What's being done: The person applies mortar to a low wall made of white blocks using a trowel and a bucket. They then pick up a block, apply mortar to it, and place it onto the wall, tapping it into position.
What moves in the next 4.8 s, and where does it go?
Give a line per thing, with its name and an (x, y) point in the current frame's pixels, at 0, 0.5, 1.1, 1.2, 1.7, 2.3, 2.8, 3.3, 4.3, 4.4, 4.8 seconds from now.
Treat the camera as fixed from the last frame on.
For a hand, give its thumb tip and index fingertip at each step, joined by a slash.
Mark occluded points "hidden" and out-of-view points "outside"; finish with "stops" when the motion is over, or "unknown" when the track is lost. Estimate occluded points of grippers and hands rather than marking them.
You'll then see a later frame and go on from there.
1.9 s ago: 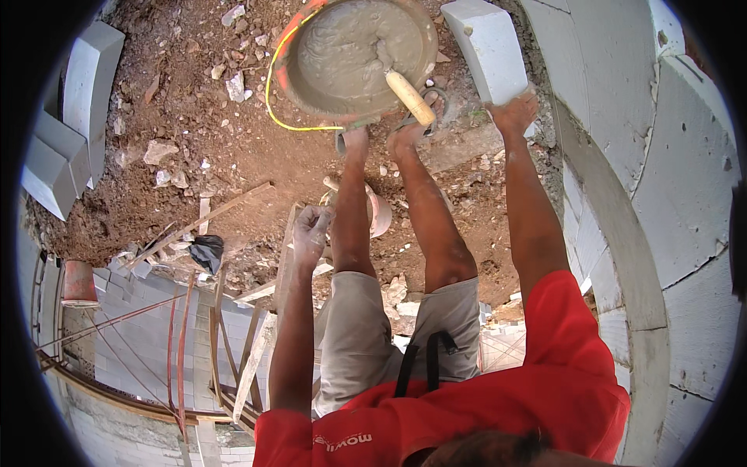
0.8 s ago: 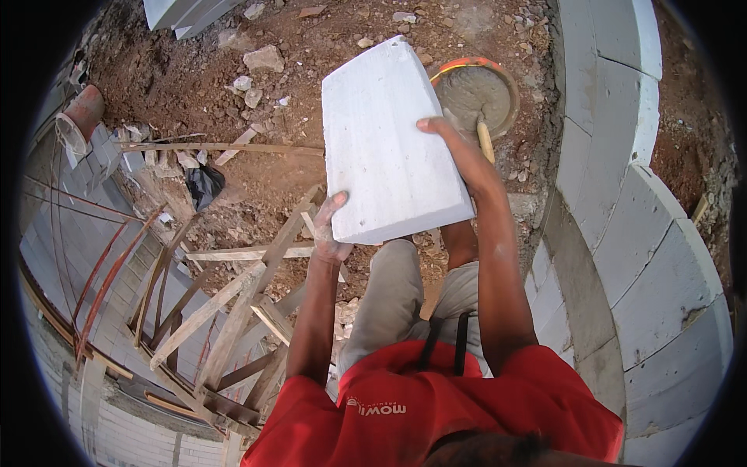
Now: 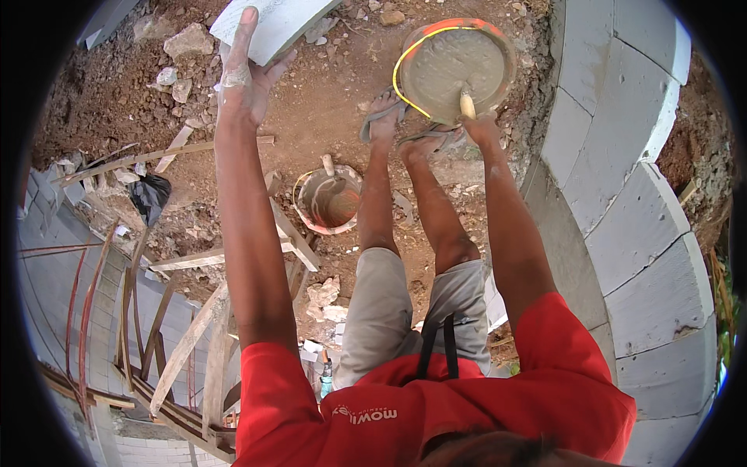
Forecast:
white concrete block: (273, 21) (276, 14) (293, 2) outside outside outside outside outside outside outside outside
trowel with wooden handle: (467, 100) (488, 102) (499, 97) (503, 85) outside outside outside outside (334, 2) outside outside
left hand: (251, 18)/(259, 18) (301, 39)/(235, 17) (300, 2)/outside (302, 0)/outside (300, 2)/outside (302, 8)/outside (306, 1)/outside outside outside outside outside
right hand: (458, 114)/(477, 118) (489, 150)/(497, 146) (503, 155)/(504, 148) (512, 153)/(510, 141) outside outside (453, 24)/outside outside (340, 18)/(379, 25) (392, 6)/outside (464, 6)/(471, 22)

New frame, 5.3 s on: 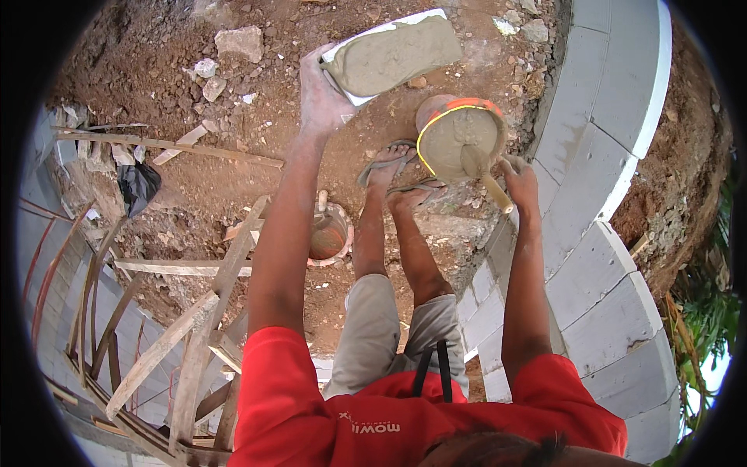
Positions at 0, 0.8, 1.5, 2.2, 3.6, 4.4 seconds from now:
white concrete block: (391, 56) (393, 120) (518, 288) (534, 348) hidden outside
left hand: (376, 93)/(328, 45) (318, 241)/(307, 225) (556, 197)/(522, 168) (497, 386)/(601, 351) unknown
right hand: (499, 157)/(503, 156) (408, 136)/(440, 111) (518, 369)/(569, 319) (518, 408)/(561, 383) unknown

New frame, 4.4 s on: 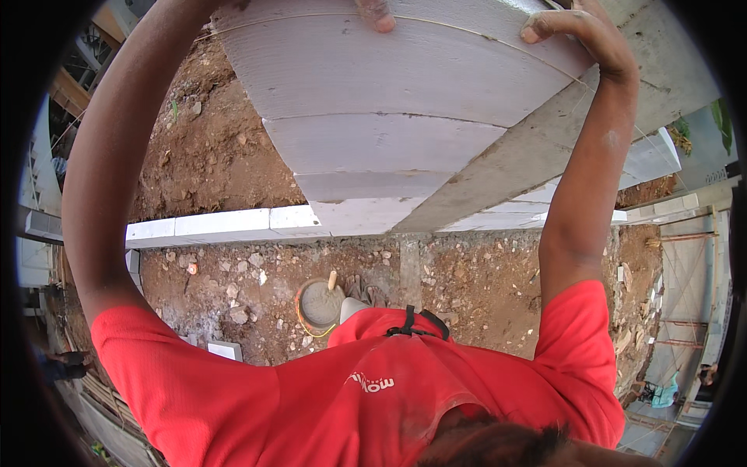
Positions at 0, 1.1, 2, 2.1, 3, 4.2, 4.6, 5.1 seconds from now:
white concrete block: (397, 61) (391, 65) (436, 49) stops
left hand: (385, 15)/outside (385, 34)/outside (472, 25)/outside (471, 14)/outside (564, 268)/(558, 261) (552, 219)/(554, 211) stops
right hand: (535, 37)/outside (529, 29)/outside (420, 381)/(414, 379) (421, 385)/(415, 384) (511, 331)/(508, 330) (524, 284)/(522, 284) (519, 281)/(520, 283) (519, 279)/(520, 283)

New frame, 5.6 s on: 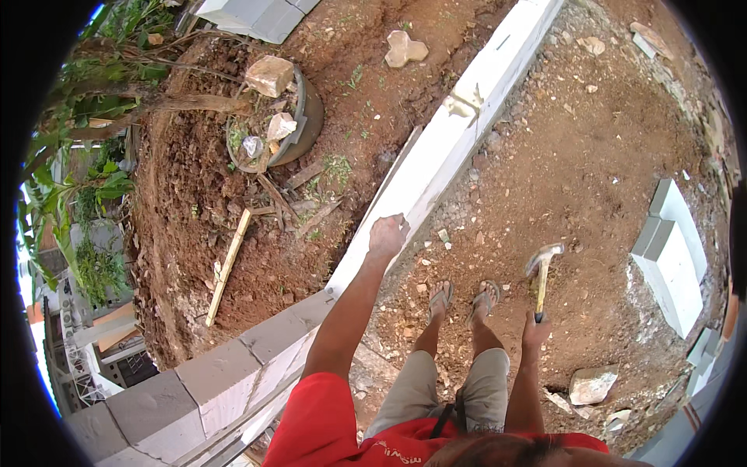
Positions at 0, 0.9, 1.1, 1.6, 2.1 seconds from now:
claw hammer with yellow handle: (543, 280) hidden hidden (338, 374) (290, 401)
left hand: (416, 227)/(409, 220) (408, 441)/(408, 444) (420, 441)/(434, 442) (321, 463)/(319, 459) outside
right hand: (532, 311)/(535, 317) (475, 330)/(480, 333) (414, 335)/(418, 338) (350, 370)/(354, 365) (298, 404)/(301, 393)

